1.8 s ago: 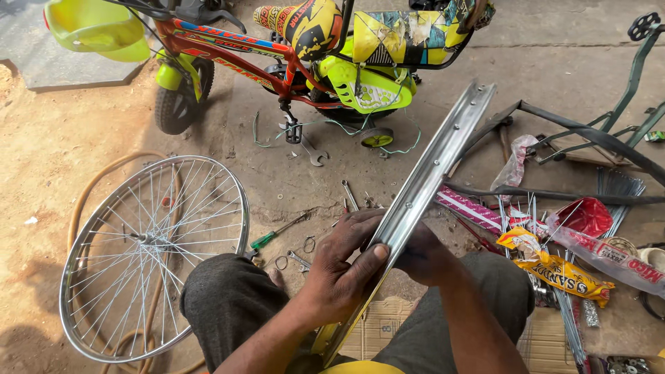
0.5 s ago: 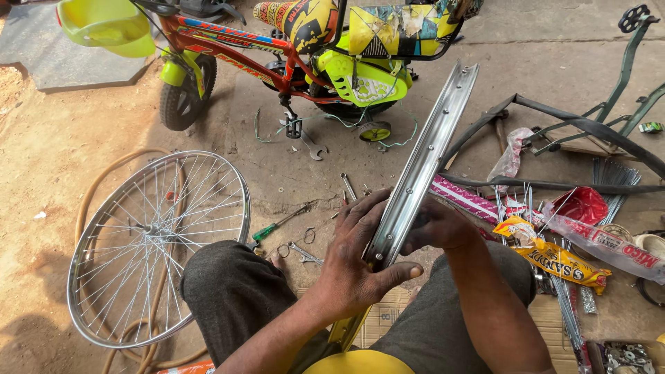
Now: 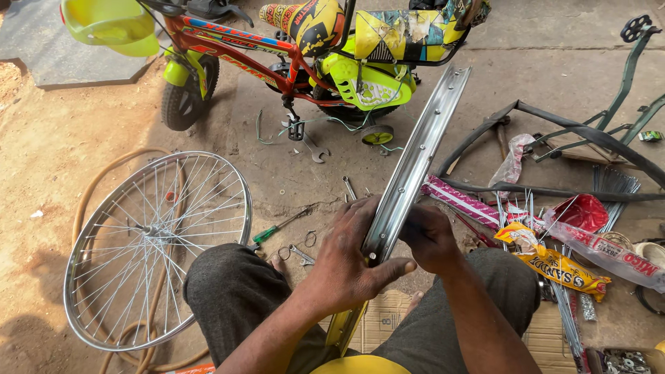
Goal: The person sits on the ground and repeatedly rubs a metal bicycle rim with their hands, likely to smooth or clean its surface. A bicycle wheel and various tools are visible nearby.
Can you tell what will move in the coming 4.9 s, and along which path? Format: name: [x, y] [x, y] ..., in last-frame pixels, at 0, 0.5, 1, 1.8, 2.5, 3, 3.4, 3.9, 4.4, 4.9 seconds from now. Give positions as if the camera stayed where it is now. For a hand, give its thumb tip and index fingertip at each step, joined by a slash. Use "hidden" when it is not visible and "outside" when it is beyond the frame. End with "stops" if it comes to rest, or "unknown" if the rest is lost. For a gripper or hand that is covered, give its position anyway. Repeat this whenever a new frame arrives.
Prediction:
silver spoked bicycle wheel rim: [400, 197] [398, 200] [395, 189] [389, 189] [390, 194] [392, 193] [393, 196] [408, 183] [414, 179] [410, 177]
left hand: [414, 269]/[385, 195] [399, 258]/[379, 192] [393, 254]/[368, 186] [397, 253]/[368, 182] [394, 249]/[367, 186] [401, 256]/[371, 186] [391, 255]/[370, 189] [385, 264]/[372, 217] [419, 227]/[398, 166] [413, 253]/[393, 183]
right hand: [391, 225]/[383, 215] [367, 246]/[364, 237] [396, 219]/[401, 210] [377, 231]/[382, 207] [377, 230]/[374, 215] [387, 227]/[382, 207] [379, 222]/[385, 206] [403, 211]/[407, 194] [414, 188]/[398, 176] [387, 216]/[397, 207]

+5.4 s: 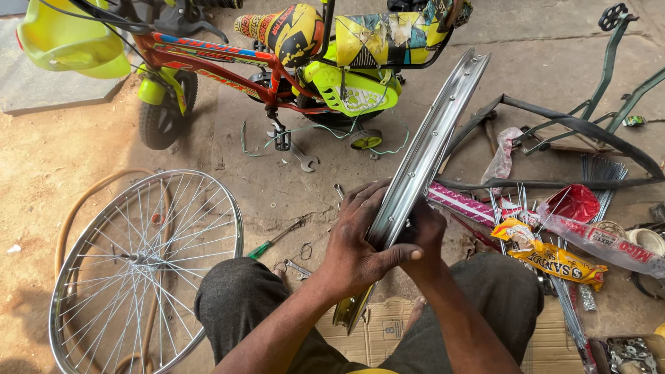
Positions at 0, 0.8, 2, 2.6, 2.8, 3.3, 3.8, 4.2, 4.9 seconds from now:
small metal spoke wrench: hidden hidden [396, 217] [404, 215] hidden hidden hidden [409, 209] [417, 196]
left hand: [421, 261]/[391, 186] [409, 254]/[387, 197] [411, 244]/[372, 177] [410, 245]/[376, 181] [411, 251]/[375, 177] [411, 247]/[376, 179] [406, 240]/[377, 174] [416, 248]/[386, 178] [407, 245]/[380, 184]
right hand: [382, 223]/[393, 202] [401, 223]/[409, 211] [375, 221]/[379, 203] [377, 216]/[382, 191] [381, 232]/[382, 193] [371, 218]/[373, 203] [398, 210]/[396, 191] [382, 212]/[396, 195] [388, 212]/[395, 193]

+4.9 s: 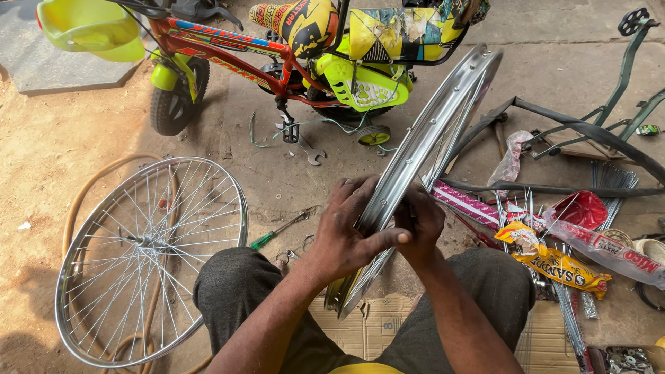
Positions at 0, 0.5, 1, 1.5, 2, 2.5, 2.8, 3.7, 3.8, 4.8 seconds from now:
small metal spoke wrench: [419, 193] [424, 185] [421, 192] [417, 200] [413, 209] hidden hidden hidden hidden hidden
left hand: [405, 242]/[381, 179] [400, 249]/[373, 194] [410, 239]/[374, 170] [415, 257]/[385, 176] [413, 247]/[387, 171] [412, 246]/[389, 172] [417, 243]/[389, 171] [413, 242]/[386, 172] [416, 242]/[387, 170] [411, 252]/[380, 171]
right hand: [389, 208]/[396, 189] [417, 189]/[420, 179] [395, 207]/[402, 187] [397, 220]/[400, 200] [385, 218]/[403, 184] [405, 211]/[398, 190] [392, 196]/[412, 197] [424, 184]/[415, 173] [403, 196]/[405, 175] [399, 218]/[388, 201]

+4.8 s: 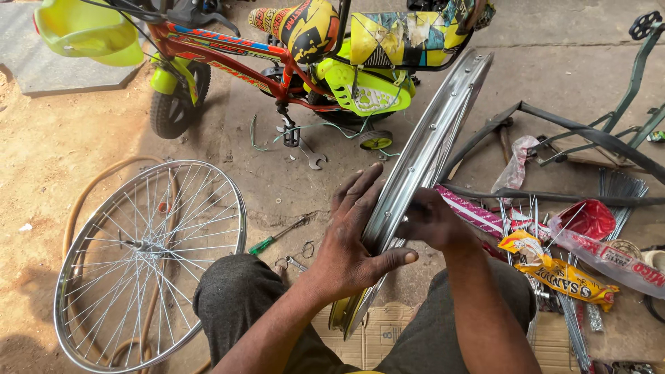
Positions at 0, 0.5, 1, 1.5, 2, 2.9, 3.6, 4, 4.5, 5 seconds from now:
silver spoked bicycle wheel rim: [407, 187] [407, 188] [412, 190] [426, 174] [427, 174] [413, 183] [414, 186] [415, 187] stops
small metal spoke wrench: hidden hidden hidden [425, 215] [439, 190] hidden hidden hidden [411, 226] hidden
left hand: [415, 262]/[385, 178] [412, 259]/[380, 175] [417, 263]/[388, 180] [399, 252]/[388, 196] [405, 250]/[387, 193] [422, 267]/[391, 180] [426, 267]/[395, 185] [426, 268]/[395, 186] [422, 264]/[390, 184] [412, 254]/[382, 182]
right hand: [402, 225]/[392, 207] [387, 227]/[386, 206] [381, 219]/[384, 213] [420, 221]/[438, 218] [423, 192]/[433, 185] [394, 209]/[403, 198] [381, 216]/[392, 200] [397, 214]/[412, 201] [394, 221]/[395, 197] [402, 235]/[401, 216]

